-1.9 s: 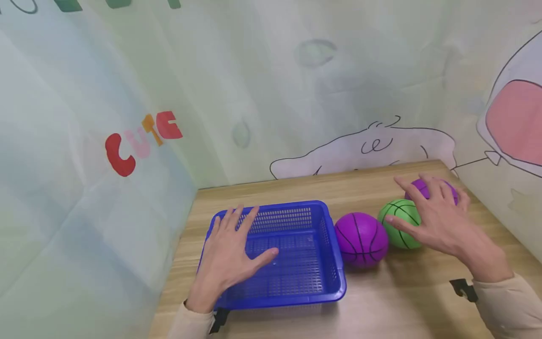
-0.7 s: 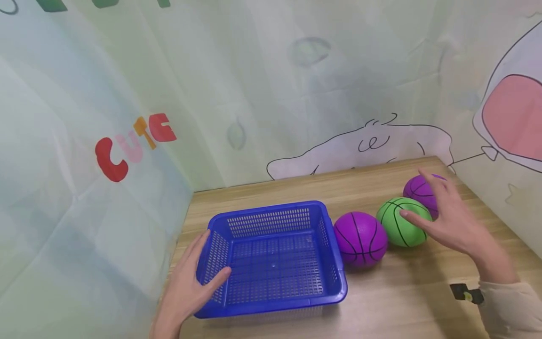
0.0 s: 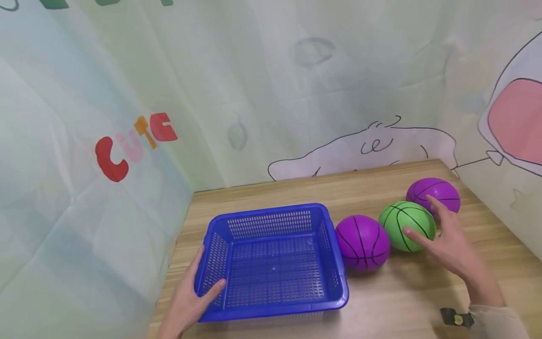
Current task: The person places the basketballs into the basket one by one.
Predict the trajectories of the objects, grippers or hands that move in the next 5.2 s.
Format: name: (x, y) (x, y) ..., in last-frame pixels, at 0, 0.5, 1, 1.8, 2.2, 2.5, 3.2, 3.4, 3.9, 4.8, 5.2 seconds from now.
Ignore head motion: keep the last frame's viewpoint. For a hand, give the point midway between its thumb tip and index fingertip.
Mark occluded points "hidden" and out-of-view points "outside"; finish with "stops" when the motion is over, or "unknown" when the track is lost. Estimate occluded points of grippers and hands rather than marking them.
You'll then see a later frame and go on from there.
green basketball: (407, 227) (406, 225) (406, 224) (413, 199) (380, 194) (356, 196) (326, 213) (321, 219) (311, 236) (305, 258) (303, 265)
right hand: (403, 209) (397, 219) (398, 219) (406, 193) (372, 188) (349, 193) (318, 210) (314, 214) (301, 231) (295, 254) (289, 262)

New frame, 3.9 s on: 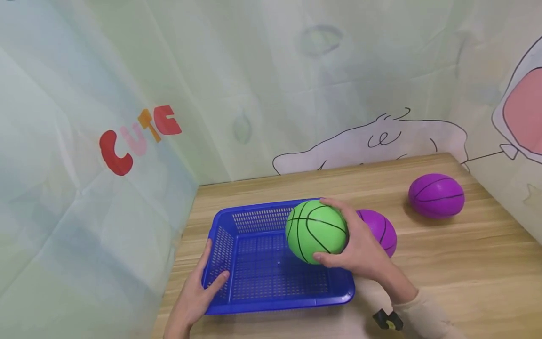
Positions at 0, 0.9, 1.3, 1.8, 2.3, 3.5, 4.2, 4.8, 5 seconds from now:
green basketball: (317, 232) (311, 254) (309, 261) (309, 266) (309, 266) stops
right hand: (306, 227) (300, 249) (295, 258) (294, 258) (296, 248) (383, 188) (378, 194) (370, 213) (368, 221)

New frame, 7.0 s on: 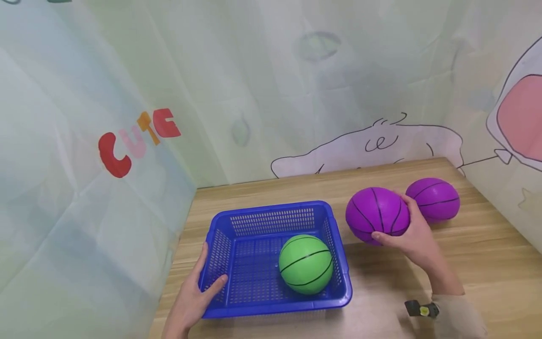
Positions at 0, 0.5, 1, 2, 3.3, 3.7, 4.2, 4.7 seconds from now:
purple basketball: (378, 216) (381, 192) (344, 194) (288, 211) (243, 230) (240, 243) (243, 259) (243, 271)
right hand: (374, 212) (377, 189) (340, 191) (282, 208) (239, 225) (234, 238) (234, 255) (232, 269)

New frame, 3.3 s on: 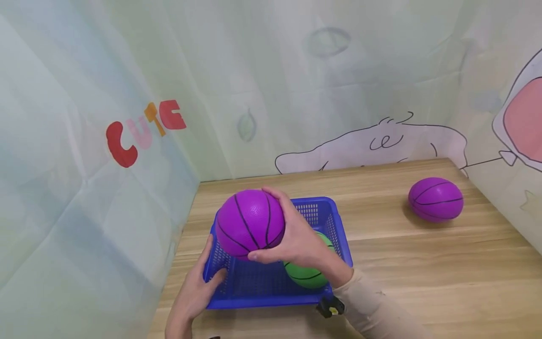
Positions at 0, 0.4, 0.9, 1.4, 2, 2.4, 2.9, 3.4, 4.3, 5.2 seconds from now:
purple basketball: (250, 224) (246, 237) (248, 253) (248, 265) (246, 265) (249, 262) (255, 260) stops
right hand: (246, 220) (240, 232) (239, 249) (237, 263) (237, 261) (239, 260) (256, 246) (318, 197) (450, 162) (440, 160)

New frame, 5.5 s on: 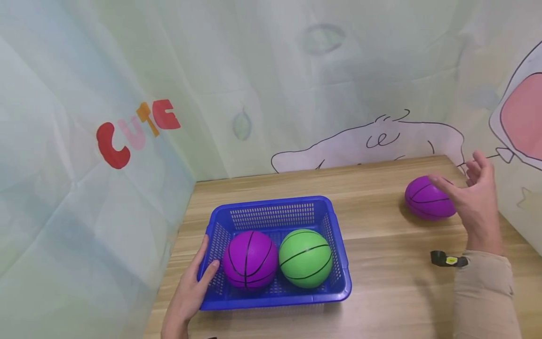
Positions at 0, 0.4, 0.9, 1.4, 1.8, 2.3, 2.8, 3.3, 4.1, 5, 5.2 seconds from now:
purple basketball: (432, 198) (432, 198) (432, 197) (433, 198) (433, 199) (434, 198) (436, 180) (446, 163) (418, 159) (349, 159) (336, 163)
right hand: (440, 164) (439, 178) (427, 189) (425, 192) (425, 193) (426, 193) (427, 176) (437, 163) (407, 159) (343, 158) (330, 162)

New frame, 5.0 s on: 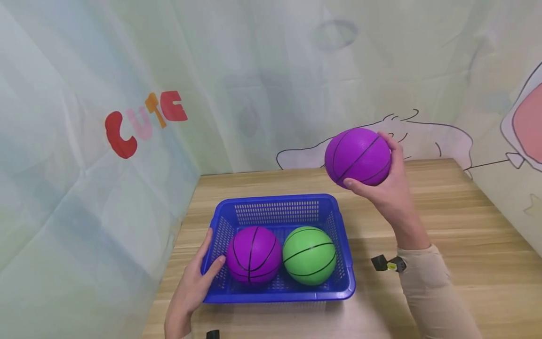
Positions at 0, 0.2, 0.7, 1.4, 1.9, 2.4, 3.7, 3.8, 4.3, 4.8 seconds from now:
purple basketball: (358, 158) (345, 161) (316, 171) (285, 185) (280, 196) (275, 208) (280, 213) stops
right hand: (351, 157) (338, 160) (308, 169) (278, 181) (272, 191) (272, 199) (301, 194) (307, 193) (327, 187) (350, 188)

